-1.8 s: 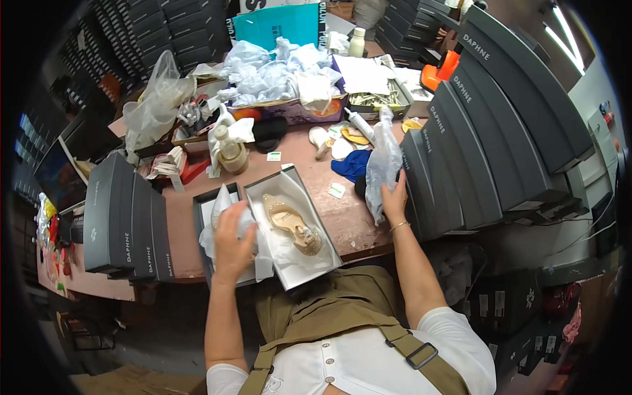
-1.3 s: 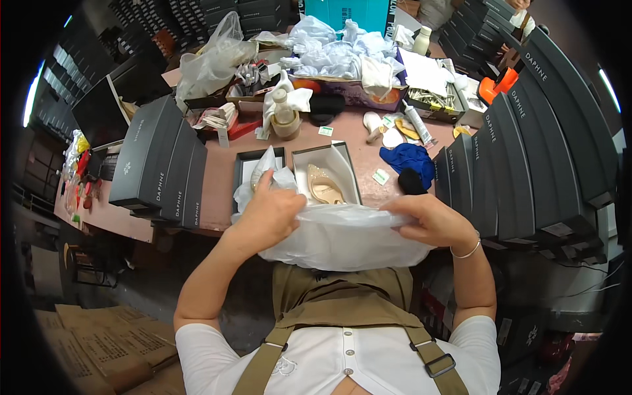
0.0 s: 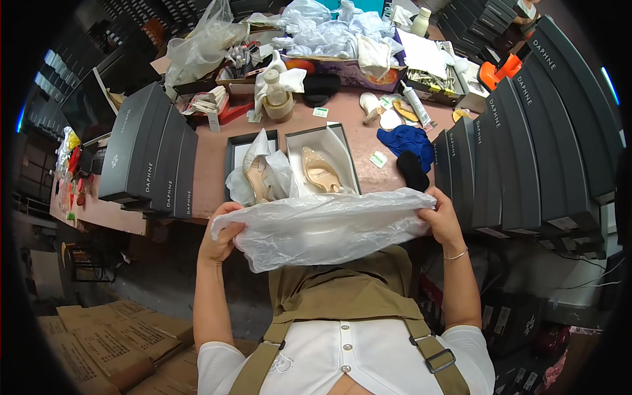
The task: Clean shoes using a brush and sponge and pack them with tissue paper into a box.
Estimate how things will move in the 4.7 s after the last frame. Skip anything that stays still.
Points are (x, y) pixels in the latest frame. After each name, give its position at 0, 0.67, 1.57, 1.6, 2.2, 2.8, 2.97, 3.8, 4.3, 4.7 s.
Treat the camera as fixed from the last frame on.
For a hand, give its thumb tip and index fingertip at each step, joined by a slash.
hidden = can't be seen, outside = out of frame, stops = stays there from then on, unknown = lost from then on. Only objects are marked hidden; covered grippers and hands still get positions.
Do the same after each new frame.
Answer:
gold glitter high-heeled shoe: (322, 174) (322, 174) (322, 174) (322, 174) (322, 174) (308, 199) (311, 253) (329, 279) (321, 269) (321, 265)
translucent wrapping sheet: (326, 227) (332, 236) (315, 227) (311, 227) (407, 181) (374, 145) (297, 165) (285, 232) (279, 234) (296, 238)
left hand: (241, 219)/(242, 215) (217, 214)/(245, 230) (216, 219)/(235, 197) (221, 219)/(240, 198) (320, 199)/(323, 196) (309, 212)/(315, 191) (309, 248)/(324, 228) (312, 257)/(315, 232) (320, 258)/(320, 234) (319, 253)/(320, 236)
right hand: (417, 210)/(419, 203) (432, 220)/(429, 223) (415, 244)/(421, 231) (421, 244)/(428, 228) (421, 202)/(417, 193) (396, 159)/(388, 140) (363, 193)/(349, 171) (358, 238)/(350, 229) (351, 225)/(343, 214) (359, 209)/(357, 204)

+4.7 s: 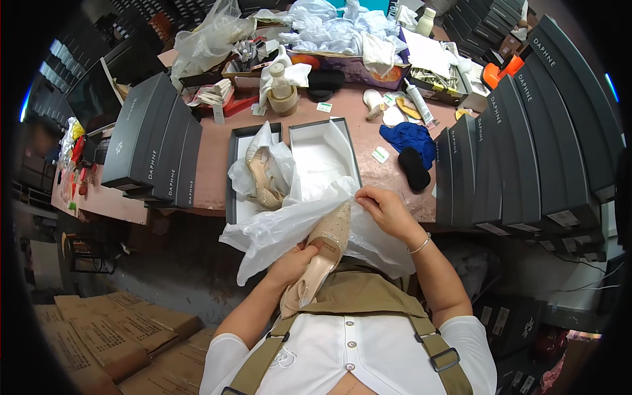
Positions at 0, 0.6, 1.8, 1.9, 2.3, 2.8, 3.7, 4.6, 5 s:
gold glitter high-heeled shoe: (320, 257) hidden (339, 267) (335, 266) (318, 260) (301, 269) (308, 253) (329, 259) (327, 258)
translucent wrapping sheet: (296, 227) (327, 260) (317, 208) (311, 219) (312, 228) (330, 235) (333, 209) (325, 216) (314, 217)
left hand: (318, 245)/(320, 229) (329, 245)/(318, 209) (332, 266)/(339, 243) (328, 262)/(333, 240) (315, 250)/(318, 231) (318, 226)/(316, 198) (310, 220)/(306, 194) (324, 226)/(313, 193) (314, 226)/(305, 195)
right hand: (359, 201)/(358, 197) (368, 208)/(364, 194) (336, 218)/(334, 207) (343, 215)/(334, 195) (369, 224)/(365, 215) (344, 238)/(332, 232) (365, 195)/(369, 185) (338, 250)/(333, 229) (328, 250)/(325, 229)

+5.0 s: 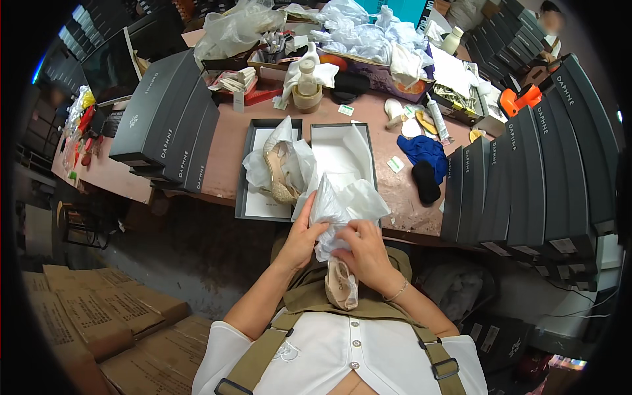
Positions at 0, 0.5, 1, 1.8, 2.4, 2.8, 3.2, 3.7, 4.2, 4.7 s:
gold glitter high-heeled shoe: (276, 168) (276, 168) (276, 168) (276, 168) (277, 167) (249, 109) (323, 197) (283, 168) (306, 163) (306, 163)
gold glitter high-heeled shoe: (338, 259) (345, 254) (348, 250) (347, 246) (367, 185) (386, 147) (357, 196) (352, 176) (341, 192) (335, 224)
translucent wrapping sheet: (329, 217) (333, 207) (356, 200) (343, 196) (351, 148) (352, 193) (352, 244) (346, 226) (339, 243) (334, 251)
black sponge: (426, 183) (426, 183) (426, 183) (426, 183) (426, 183) (426, 183) (426, 183) (426, 183) (422, 173) (338, 189)
left hand: (328, 226)/(320, 194) (335, 231)/(323, 194) (347, 217)/(343, 183) (338, 217)/(333, 181) (263, 184)/(277, 173) (255, 142)/(260, 129) (311, 193)/(325, 188) (286, 160)/(286, 164) (343, 189)/(353, 186) (344, 228)/(349, 214)
right hand: (339, 251)/(339, 231) (348, 231)/(347, 202) (364, 220)/(370, 188) (353, 212)/(355, 184) (355, 197)/(352, 174) (384, 168)/(374, 167) (360, 219)/(358, 223) (358, 186)/(347, 188) (411, 178)/(421, 167) (358, 222)/(344, 195)

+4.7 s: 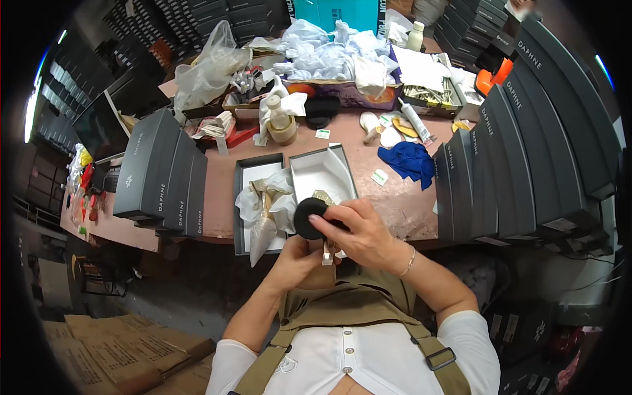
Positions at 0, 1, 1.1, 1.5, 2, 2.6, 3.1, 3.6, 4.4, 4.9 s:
gold glitter high-heeled shoe: (264, 219) (264, 219) (264, 219) (264, 219) (264, 219) (264, 219) (264, 219) (264, 219) (264, 219) (225, 198)
gold glitter high-heeled shoe: (321, 249) (308, 248) (306, 239) (343, 273) (431, 218) (353, 221) (368, 237) (387, 219) (392, 199) (394, 188)
translucent wrapping sheet: (322, 275) (316, 292) (312, 286) (367, 236) (430, 167) hidden hidden hidden hidden hidden
white tissue shoe bag: (344, 218) (344, 218) (344, 218) (344, 218) (357, 191) (323, 165) (353, 182) (373, 190) (445, 204) (392, 179)
black sponge: (312, 218) (328, 244) (385, 184) (380, 173) stops
left hand: (330, 252)/(334, 238) (305, 244)/(314, 227) (307, 242)/(316, 230) (319, 266)/(322, 261) (324, 200)/(332, 190) (313, 180)/(320, 154) (349, 168)/(358, 154) (364, 188)/(368, 173) (338, 235)/(331, 211) (248, 229)/(243, 218)
right hand: (339, 245)/(318, 224) (354, 245)/(337, 229) (388, 204)/(382, 183) (351, 282)/(329, 243) (454, 263)/(430, 220) (373, 240)/(361, 218) (405, 250)/(381, 233) (427, 241)/(397, 223) (423, 218)/(425, 203) (380, 258)/(373, 219)

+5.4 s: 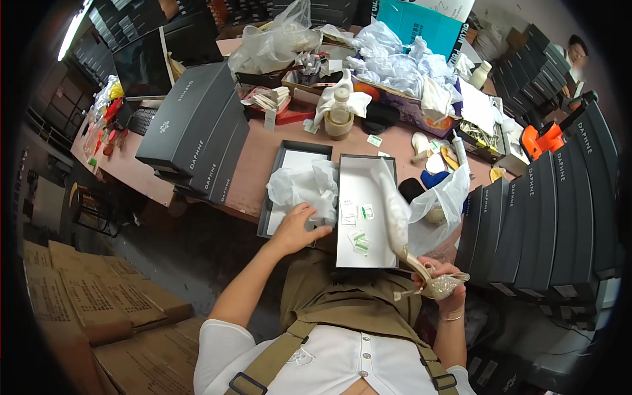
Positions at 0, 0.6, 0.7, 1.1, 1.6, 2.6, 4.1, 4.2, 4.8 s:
gold glitter high-heeled shoe: (415, 262) (346, 224) (346, 216) (379, 233) (376, 221) (387, 245) (365, 226) (365, 227) (360, 211)
white tissue shoe bag: (305, 188) (298, 184) (298, 184) (305, 192) (328, 189) (383, 228) (365, 223) (364, 224) (359, 211)
white tissue shoe bag: (439, 207) (439, 207) (439, 207) (439, 207) (439, 207) (439, 207) (439, 207) (439, 207) (456, 209)
left hand: (321, 226)/(313, 207) (260, 145)/(255, 140) (271, 181)/(262, 157) (301, 186)/(302, 178) (315, 175)/(312, 170) (387, 317)/(395, 313) (364, 214)/(368, 213) (361, 216)/(365, 215) (359, 230)/(368, 228)
right hand: (459, 290)/(430, 270) (379, 239)/(361, 230) (377, 225)/(355, 219) (435, 258)/(388, 241) (417, 231)/(387, 222) (413, 232)/(391, 207) (442, 247)/(460, 225) (445, 244)/(464, 218) (482, 196)/(482, 192)

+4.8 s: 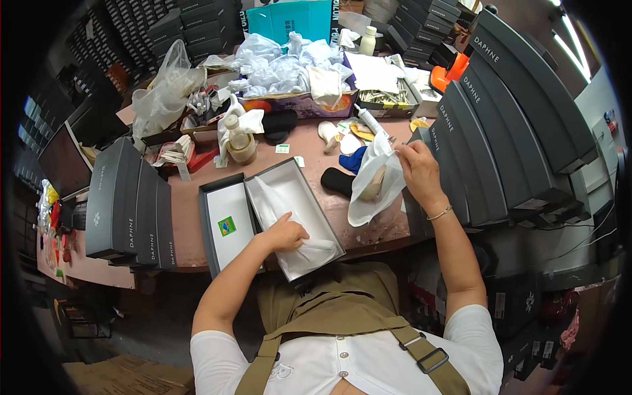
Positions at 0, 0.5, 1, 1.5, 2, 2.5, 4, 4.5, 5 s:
gold glitter high-heeled shoe: (288, 222) (271, 225) (271, 225) hidden hidden hidden hidden hidden hidden
gold glitter high-heeled shoe: (373, 184) (357, 199) (338, 191) (287, 205) hidden hidden hidden hidden hidden
white tissue shoe bag: (288, 222) (271, 225) (271, 225) (271, 225) hidden hidden hidden hidden hidden
white tissue shoe bag: (376, 180) (355, 211) (338, 191) (286, 210) (286, 218) hidden hidden hidden hidden
gray shoebox lid: (229, 226) (229, 226) (229, 226) (229, 226) (218, 218) (280, 212) hidden hidden hidden
closed gray Daphne shoebox: (113, 198) (113, 198) (113, 198) (113, 198) (113, 198) (113, 198) (113, 198) (118, 206) (151, 221)
left hand: (300, 238)/(309, 232) (362, 212)/(368, 202) (310, 182)/(298, 171) (284, 234)/(276, 216) (243, 238)/(241, 245) (265, 235)/(257, 224) (116, 245)/(99, 245) (107, 240)/(113, 242) (159, 275)/(154, 265)
right hand: (399, 155)/(397, 151) (381, 290)/(365, 293) (349, 231)/(354, 198) (292, 215)/(298, 189) (296, 212)/(297, 199) (303, 208)/(312, 208) unknown

